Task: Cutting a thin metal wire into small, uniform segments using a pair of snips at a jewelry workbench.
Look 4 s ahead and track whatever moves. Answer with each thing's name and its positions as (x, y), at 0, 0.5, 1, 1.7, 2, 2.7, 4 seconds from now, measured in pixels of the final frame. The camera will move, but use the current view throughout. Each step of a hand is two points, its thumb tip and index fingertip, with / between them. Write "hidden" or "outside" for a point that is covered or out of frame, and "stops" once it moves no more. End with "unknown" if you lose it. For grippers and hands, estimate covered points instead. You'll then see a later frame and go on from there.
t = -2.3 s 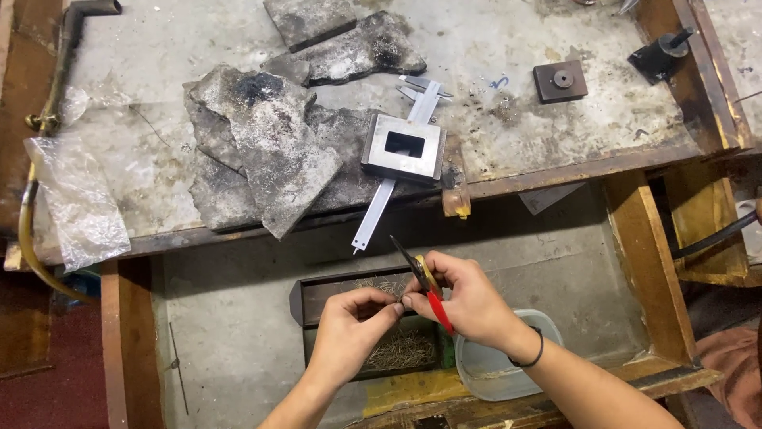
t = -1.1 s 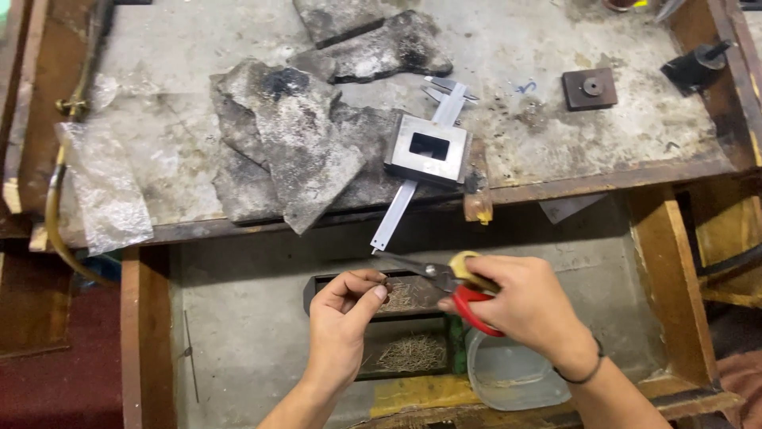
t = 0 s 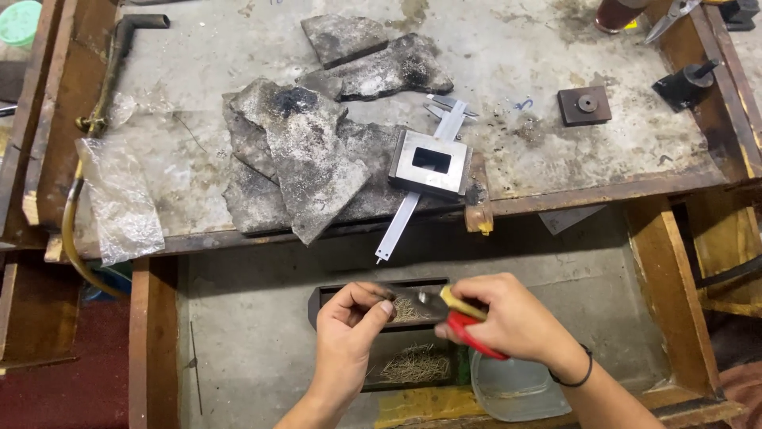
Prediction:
snips with red and yellow handles: (445, 309) (448, 306) (448, 302) (456, 266) (430, 270) (424, 240) (483, 293)
small bunch of thin metal wires: (392, 303) (394, 300) (391, 296) (395, 298) (400, 305) (387, 294) (381, 271)
left hand: (389, 305)/(382, 310) (391, 304)/(387, 308) (388, 300)/(386, 303) (393, 302)/(393, 305) (399, 307)/(396, 310) (387, 300)/(381, 308) (379, 280)/(376, 287)
right hand: (434, 332)/(476, 321) (447, 326)/(456, 325) (451, 317)/(478, 314) (429, 303)/(448, 288) (400, 302)/(419, 292) (390, 280)/(408, 263) (454, 302)/(466, 297)

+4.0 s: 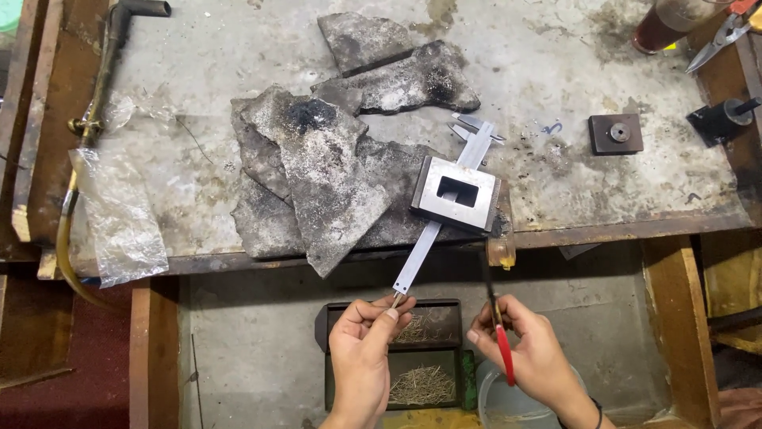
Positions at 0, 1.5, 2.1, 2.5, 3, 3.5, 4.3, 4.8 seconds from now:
snips with red and yellow handles: (499, 327) (461, 335) (460, 350) (465, 364) (461, 370) (473, 349) (472, 352) (485, 346)
small bunch of thin metal wires: (396, 302) (396, 303) (399, 319) (405, 337) (400, 345) (385, 355) (450, 393) hidden
left hand: (395, 311)/(391, 319) (395, 310)/(392, 318) (398, 327)/(391, 339) (403, 343)/(394, 354) (397, 353)/(390, 365) (385, 362)/(383, 367) (447, 399)/(443, 396) (434, 398)/(432, 392)
right hand: (469, 334)/(481, 329) (447, 360)/(469, 349) (448, 374)/(478, 367) (453, 387)/(485, 384) (452, 389)/(492, 387) (464, 367)/(514, 366) (455, 387)/(470, 378) (465, 381)/(482, 370)

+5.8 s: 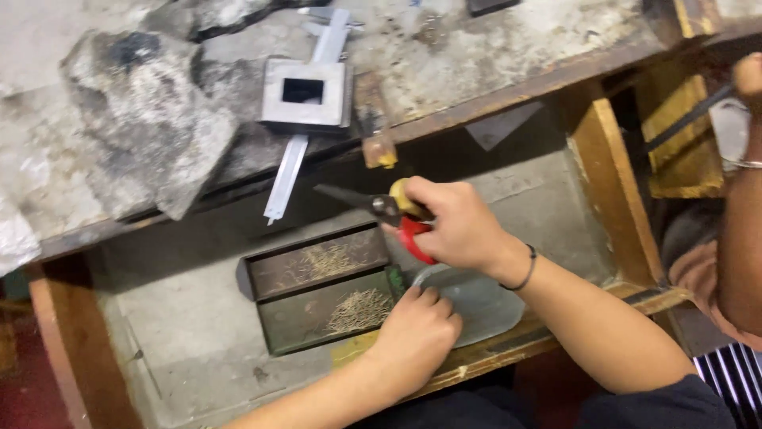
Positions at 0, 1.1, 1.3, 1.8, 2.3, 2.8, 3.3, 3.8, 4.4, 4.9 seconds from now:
snips with red and yellow handles: (399, 213) (390, 206) (390, 205) (406, 186) (427, 167) (445, 148) (456, 143) (454, 147) (449, 152) (448, 153)
left hand: (447, 329)/(442, 333) (446, 316)/(445, 315) (436, 321)/(445, 314) (465, 310)/(462, 315) (462, 314)/(465, 308) (461, 313)/(458, 312) (463, 301)/(453, 304) (452, 314)/(454, 312) (471, 310)/(475, 302) (461, 304)/(467, 301)
right hand: (387, 226)/(418, 215) (423, 223)/(416, 205) (423, 223)/(421, 208) (404, 202)/(435, 195) (418, 185)/(456, 180) (432, 163)/(468, 160) (441, 158)/(480, 157) (439, 161)/(477, 159) (470, 174)/(476, 161) (472, 169)/(482, 163)

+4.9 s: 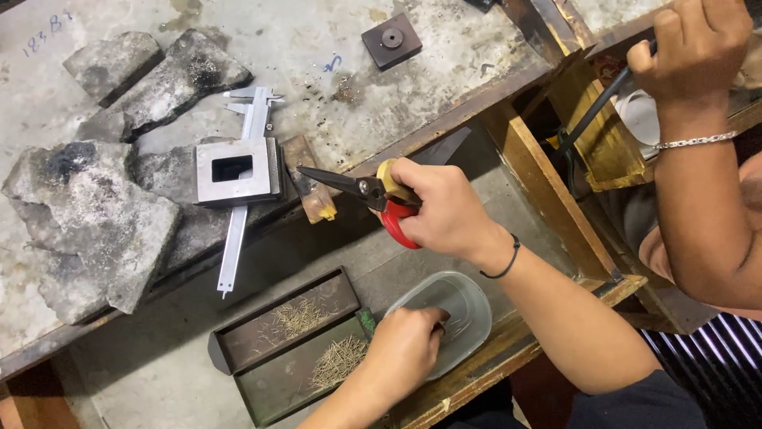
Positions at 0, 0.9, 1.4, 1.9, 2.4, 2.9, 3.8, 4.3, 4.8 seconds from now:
snips with red and yellow handles: (380, 195) (398, 191) (361, 296) (336, 346) (334, 350) (336, 348) (326, 359) stops
small bunch of thin metal wires: hidden hidden (321, 315) (307, 329) stops
left hand: (435, 333)/(441, 328) (444, 341)/(445, 341) (318, 319)/(323, 310) (304, 331)/(311, 330) (307, 331)/(316, 328) (307, 331)/(311, 324) (304, 334)/(314, 326) (308, 335)/(316, 334) (314, 333)/(315, 339)
right hand: (407, 206)/(411, 199) (379, 201)/(412, 200) (333, 329)/(341, 290) (309, 362)/(321, 334) (306, 352)/(318, 341) (305, 350)/(321, 338) (300, 348)/(311, 341) stops

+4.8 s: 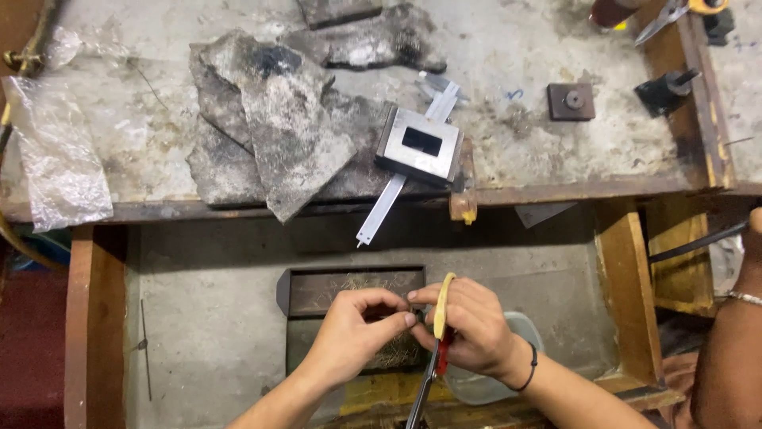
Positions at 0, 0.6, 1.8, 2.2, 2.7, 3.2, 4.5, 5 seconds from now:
snips with red and yellow handles: (437, 343) (436, 335) (457, 351) (468, 293) (466, 288) (468, 284) (454, 247) (465, 262)
small bunch of thin metal wires: (416, 311) (412, 303) (430, 314) (422, 311) (426, 315) (427, 312) (364, 274) (362, 259)
left hand: (415, 316)/(413, 321) (410, 307)/(418, 309) (428, 320)/(429, 311) (421, 319)/(425, 317) (421, 323)/(418, 324) (427, 319)/(423, 323) (364, 285)/(360, 293) (357, 269)/(353, 277)
right hand: (411, 323)/(431, 321) (406, 319)/(427, 314) (424, 328)/(447, 323) (431, 312)/(448, 301) (431, 304)/(449, 299) (431, 302)/(450, 295) (417, 269)/(429, 263) (433, 273)/(443, 270)

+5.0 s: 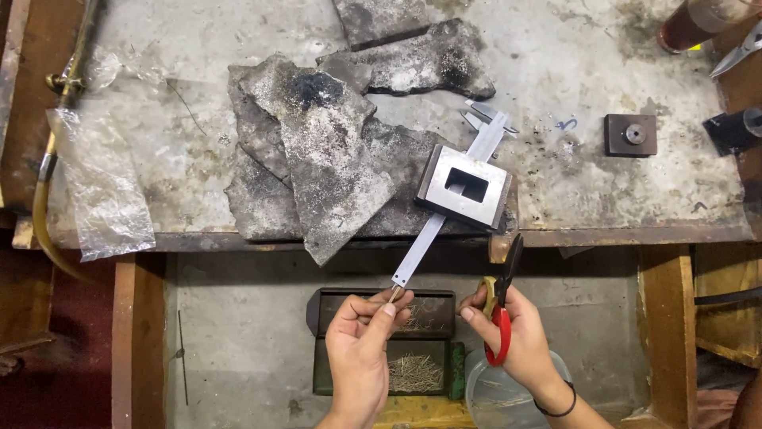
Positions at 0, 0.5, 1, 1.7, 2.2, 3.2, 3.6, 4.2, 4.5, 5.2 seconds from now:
snips with red and yellow handles: (500, 302) (485, 312) (496, 329) (467, 341) (460, 335) (454, 344) (458, 365) (457, 361) (459, 343) (514, 322)
small bunch of thin metal wires: (395, 296) (394, 294) (395, 294) (396, 293) (395, 293) (396, 309) (396, 332) (389, 337) (386, 339) hidden
left hand: (390, 306)/(386, 314) (392, 304)/(389, 309) (391, 304)/(389, 311) (393, 303)/(387, 311) (391, 302)/(387, 309) (393, 318)/(388, 325) (392, 340)/(384, 355) (387, 342)/(379, 357) (383, 349)/(381, 361) (393, 376)/(403, 355)
right hand: (465, 310)/(476, 306) (466, 328)/(482, 310) (478, 347)/(502, 334) (453, 365)/(478, 356) (443, 357)/(466, 347) (439, 363)/(471, 360) (446, 379)/(474, 381) (444, 377)/(475, 382) (447, 366)/(493, 358) (529, 331)/(539, 323)

